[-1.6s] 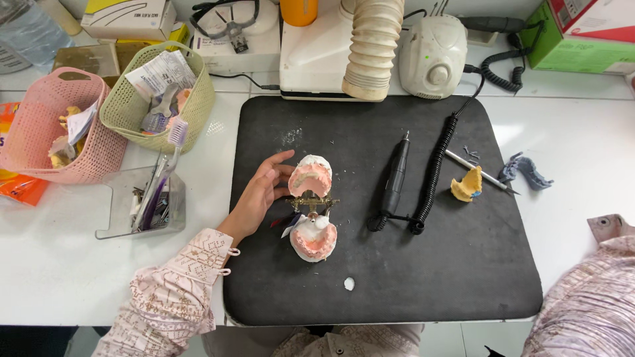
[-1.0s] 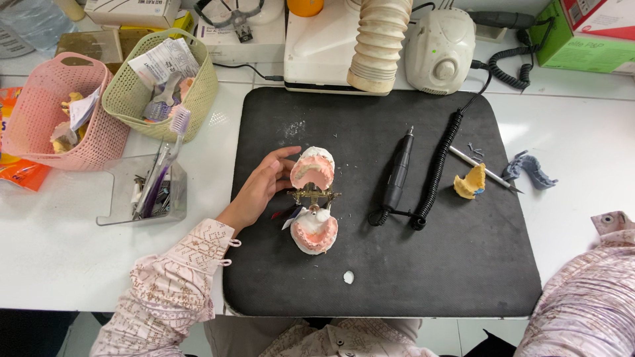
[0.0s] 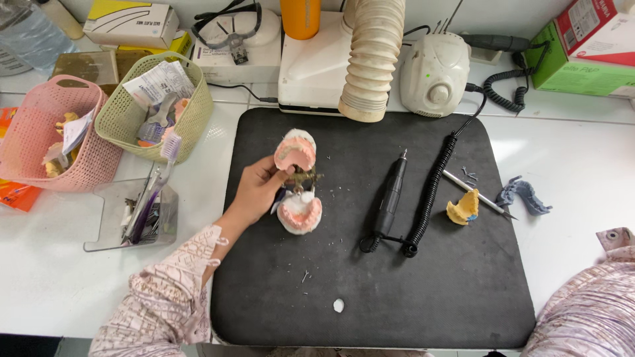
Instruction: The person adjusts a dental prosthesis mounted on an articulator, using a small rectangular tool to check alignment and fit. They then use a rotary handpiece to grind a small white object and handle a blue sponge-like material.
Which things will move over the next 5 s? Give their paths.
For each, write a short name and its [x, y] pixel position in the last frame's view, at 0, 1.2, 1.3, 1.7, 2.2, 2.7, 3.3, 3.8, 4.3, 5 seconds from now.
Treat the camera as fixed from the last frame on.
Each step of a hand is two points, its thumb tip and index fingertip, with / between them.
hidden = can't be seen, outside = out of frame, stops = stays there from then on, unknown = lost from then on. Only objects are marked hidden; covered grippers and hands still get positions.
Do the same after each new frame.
dental articulator with denture casts: [299, 181] [295, 160] stops
small white tooth piece: hidden [280, 134] [281, 134] [281, 134] [287, 174] [316, 227] [331, 235] [331, 226] [332, 221] [328, 225]
black rotary handpiece: [391, 196] [391, 196] [391, 196] [391, 196] [391, 196] [391, 196] [413, 218] [446, 205] [449, 122] [444, 131]
left hand: [291, 170]/[296, 163] [285, 141]/[275, 137] [286, 141]/[275, 140] [284, 141]/[274, 140] [288, 177]/[279, 170] [320, 230]/[314, 220] [331, 242]/[330, 229] [334, 236]/[330, 224] [334, 230]/[330, 219] [332, 233]/[322, 224]
right hand: [445, 144]/[444, 126] [444, 147]/[441, 128] [444, 147]/[441, 128] [456, 146]/[453, 126] [569, 117]/[583, 95] [409, 184]/[378, 157] [387, 186]/[403, 176] [420, 165]/[429, 154] [428, 102]/[447, 92] [419, 114]/[439, 103]

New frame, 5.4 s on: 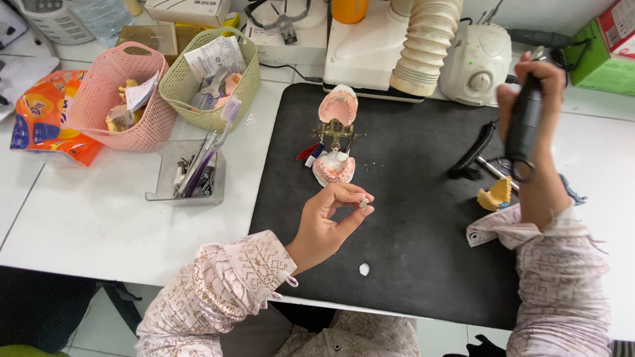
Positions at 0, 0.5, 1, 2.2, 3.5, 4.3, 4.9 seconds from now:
small white tooth piece: [364, 202] [371, 219] stops
black rotary handpiece: [524, 121] [463, 262] [437, 278] [435, 273] [437, 276] [437, 279] [443, 276]
left hand: [367, 212]/[359, 202] [369, 228]/[369, 213] [372, 229]/[362, 216] stops
right hand: [496, 82]/[525, 68] [433, 248]/[432, 215] [402, 264]/[402, 241] [397, 257]/[396, 236] [397, 261]/[396, 242] [396, 264]/[395, 243] [405, 261]/[403, 241]

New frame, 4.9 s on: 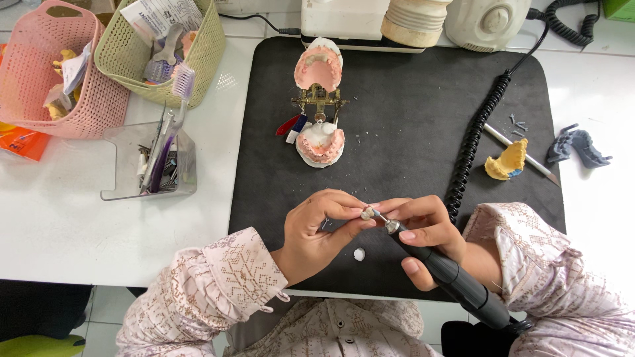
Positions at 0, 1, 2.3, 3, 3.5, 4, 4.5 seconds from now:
left hand: [369, 225]/[355, 215] [369, 224]/[353, 217] [369, 228]/[353, 222] [367, 229]/[355, 219] [364, 229]/[354, 215] [364, 228]/[356, 216] [358, 223]/[367, 207]

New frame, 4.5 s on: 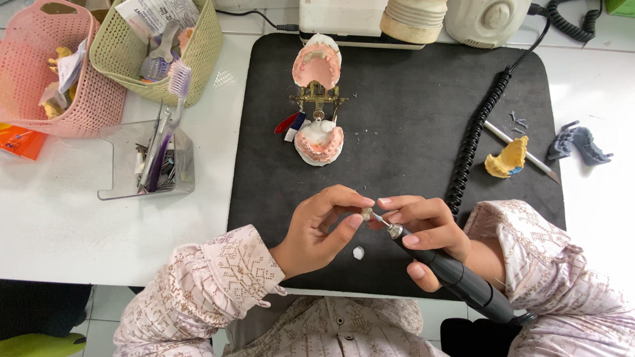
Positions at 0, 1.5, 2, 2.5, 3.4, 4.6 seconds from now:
right hand: [412, 265]/[409, 242] [401, 256]/[398, 236] stops

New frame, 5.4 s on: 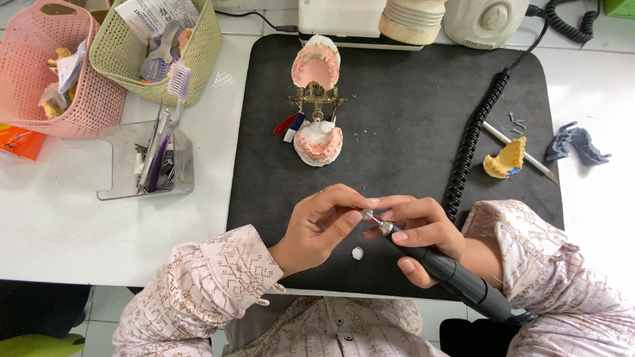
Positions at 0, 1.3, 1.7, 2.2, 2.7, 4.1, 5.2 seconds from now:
left hand: [357, 218]/[368, 207] [357, 215]/[371, 206] [359, 218]/[372, 207] [360, 219]/[357, 207] [359, 217]/[355, 205] [358, 214]/[355, 203] [353, 208]/[364, 195]
right hand: [401, 257]/[397, 237] [402, 255]/[398, 237] [403, 259]/[399, 238] [397, 261]/[396, 239] [391, 255]/[388, 235] [392, 248]/[393, 228] [399, 250]/[398, 225]

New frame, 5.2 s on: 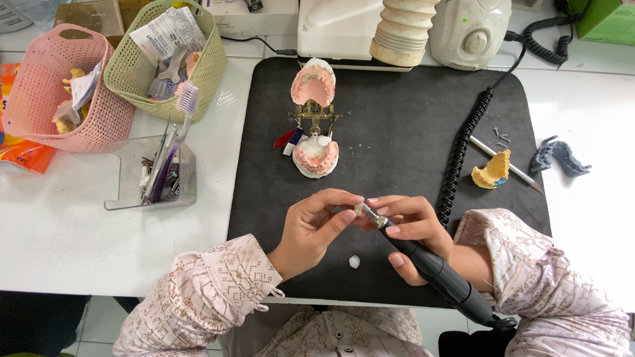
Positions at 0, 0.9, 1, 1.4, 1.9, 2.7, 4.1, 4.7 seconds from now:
small white tooth piece: [359, 210] [361, 214] [354, 203] [331, 175] [306, 143] [302, 87] [302, 89] [301, 95]
black rotary handpiece: [436, 270] [436, 272] [436, 269] [442, 239] [445, 233] [439, 235] stops
left hand: [349, 216]/[359, 204] [351, 217]/[362, 206] [346, 209]/[351, 199] [301, 164]/[303, 153] [303, 149]/[297, 140] [295, 101]/[292, 94] [304, 96]/[299, 82] [301, 102]/[294, 93]
right hand: [393, 255]/[391, 230] [393, 254]/[395, 229] [396, 252]/[397, 226] [400, 208]/[397, 189] [402, 205]/[399, 187] [394, 203]/[391, 186] [393, 209]/[388, 190] [397, 208]/[391, 187]

